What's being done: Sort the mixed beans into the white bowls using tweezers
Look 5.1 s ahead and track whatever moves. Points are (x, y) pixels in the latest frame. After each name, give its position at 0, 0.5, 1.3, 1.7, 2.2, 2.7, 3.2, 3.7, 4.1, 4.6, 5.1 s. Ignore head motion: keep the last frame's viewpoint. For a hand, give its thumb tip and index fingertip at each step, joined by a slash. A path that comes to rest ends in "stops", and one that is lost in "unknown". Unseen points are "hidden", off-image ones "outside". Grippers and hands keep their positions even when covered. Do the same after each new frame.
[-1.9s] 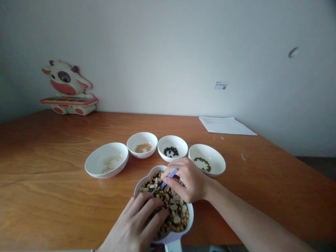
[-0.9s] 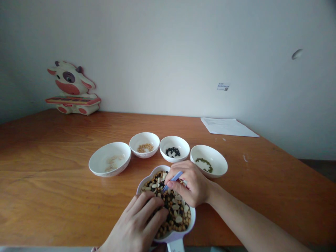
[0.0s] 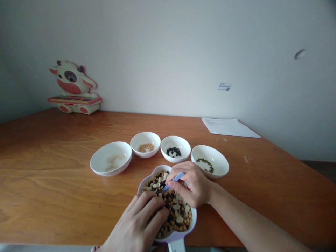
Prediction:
light purple tweezers: (174, 181) (176, 178) (192, 159) (210, 143) (192, 153) (171, 177) (174, 180) stops
left hand: (169, 234)/(171, 213) (163, 229)/(171, 214) (160, 229)/(171, 215) (159, 230)/(170, 218) (161, 227)/(170, 215) (168, 233)/(171, 217) (164, 233)/(172, 215) (163, 235)/(171, 218) (162, 232)/(171, 216) (163, 233)/(171, 217) (160, 232)/(171, 217)
right hand: (169, 183)/(168, 189) (172, 179)/(170, 185) (188, 160)/(189, 170) (205, 142)/(212, 153) (187, 153)/(189, 164) (166, 178)/(165, 181) (168, 184)/(167, 188) stops

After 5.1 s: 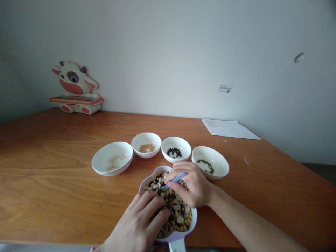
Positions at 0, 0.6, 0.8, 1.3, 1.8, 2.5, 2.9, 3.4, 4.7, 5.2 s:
light purple tweezers: (174, 181) (176, 177) (178, 171) (207, 148) (207, 143) (172, 173) (164, 178) (169, 175) (172, 190) (174, 189)
left hand: (161, 232)/(172, 217) (161, 232)/(172, 216) (158, 234)/(170, 219) (161, 234)/(172, 218) (166, 231)/(172, 216) (166, 238)/(166, 217) (161, 238)/(164, 217) (157, 237)/(164, 219) (161, 238)/(162, 228) (158, 236)/(161, 224)
right hand: (170, 183)/(167, 188) (172, 177)/(168, 182) (175, 172)/(172, 178) (202, 149)/(204, 156) (203, 145)/(206, 153) (167, 175)/(165, 180) (159, 181)/(156, 185) (164, 178)/(161, 183) (167, 192)/(168, 198) (168, 196)/(169, 202)

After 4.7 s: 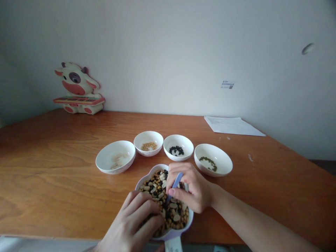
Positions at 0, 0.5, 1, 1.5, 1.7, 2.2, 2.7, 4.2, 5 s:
light purple tweezers: (174, 187) (176, 186) (175, 190) (174, 191) (174, 191) (175, 188) (196, 153) (173, 184) (173, 187)
right hand: (169, 190)/(171, 196) (171, 193)/(172, 199) (169, 197)/(170, 202) (168, 199)/(170, 203) (168, 199)/(169, 203) (169, 196)/(171, 201) (190, 155)/(189, 161) (166, 190)/(168, 196) (167, 192)/(169, 198)

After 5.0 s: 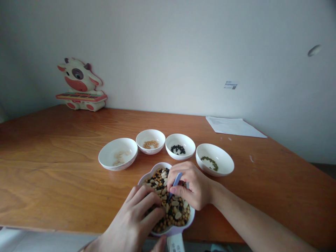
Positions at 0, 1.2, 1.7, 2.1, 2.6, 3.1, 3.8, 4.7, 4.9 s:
light purple tweezers: (175, 185) (174, 184) (174, 184) (181, 172) (216, 133) (207, 134) (172, 169) (174, 166) (174, 166)
right hand: (170, 189)/(171, 195) (168, 189)/(171, 195) (169, 189)/(169, 195) (174, 177)/(175, 182) (210, 134)/(210, 140) (204, 135)/(204, 140) (168, 170)/(165, 173) (170, 167)/(166, 171) (170, 166)/(166, 171)

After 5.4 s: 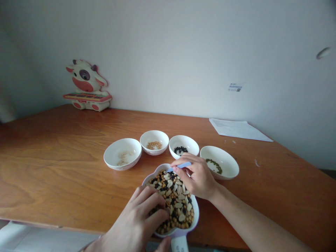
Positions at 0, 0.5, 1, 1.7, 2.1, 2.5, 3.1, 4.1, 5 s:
light purple tweezers: (180, 167) (178, 168) (180, 168) (179, 171) (178, 173) (177, 174) (177, 176) (184, 158) (156, 147)
pale flat seed: hidden hidden hidden hidden hidden hidden (169, 183) (166, 169) (138, 152)
left hand: (170, 234)/(172, 225) (170, 234)/(172, 226) (169, 233)/(172, 225) (170, 235)/(172, 226) (170, 231)/(172, 223) (170, 233)/(171, 225) (170, 233)/(171, 225) (165, 230)/(169, 222) (159, 232)/(164, 228)
right hand: (175, 167)/(171, 172) (174, 167)/(169, 171) (175, 168)/(173, 175) (174, 172)/(173, 178) (173, 174)/(171, 178) (172, 175)/(170, 180) (172, 177)/(168, 180) (179, 158)/(177, 161) (150, 146)/(146, 147)

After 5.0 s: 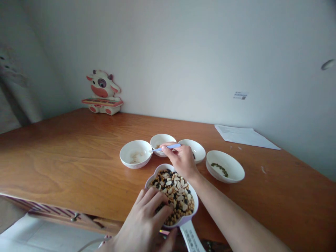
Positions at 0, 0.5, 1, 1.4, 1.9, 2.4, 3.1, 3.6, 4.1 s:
light purple tweezers: (167, 148) (174, 148) (185, 156) (185, 156) (181, 161) (178, 166) (173, 170) (175, 173) (173, 168)
white bowl with pale seeds: (136, 154) (136, 154) (137, 151) (141, 159) stops
left hand: (170, 222)/(175, 219) (171, 221)/(175, 218) (155, 177)/(149, 158) (162, 183)/(158, 165) (189, 231)/(194, 218) (184, 217)/(189, 213) stops
right hand: (162, 146)/(158, 148) (169, 148)/(166, 148) (180, 156)/(177, 157) (181, 156)/(177, 159) (178, 161)/(174, 162) (173, 166)/(171, 168) (169, 170)/(166, 171) (171, 168)/(173, 175) (170, 169)/(168, 164)

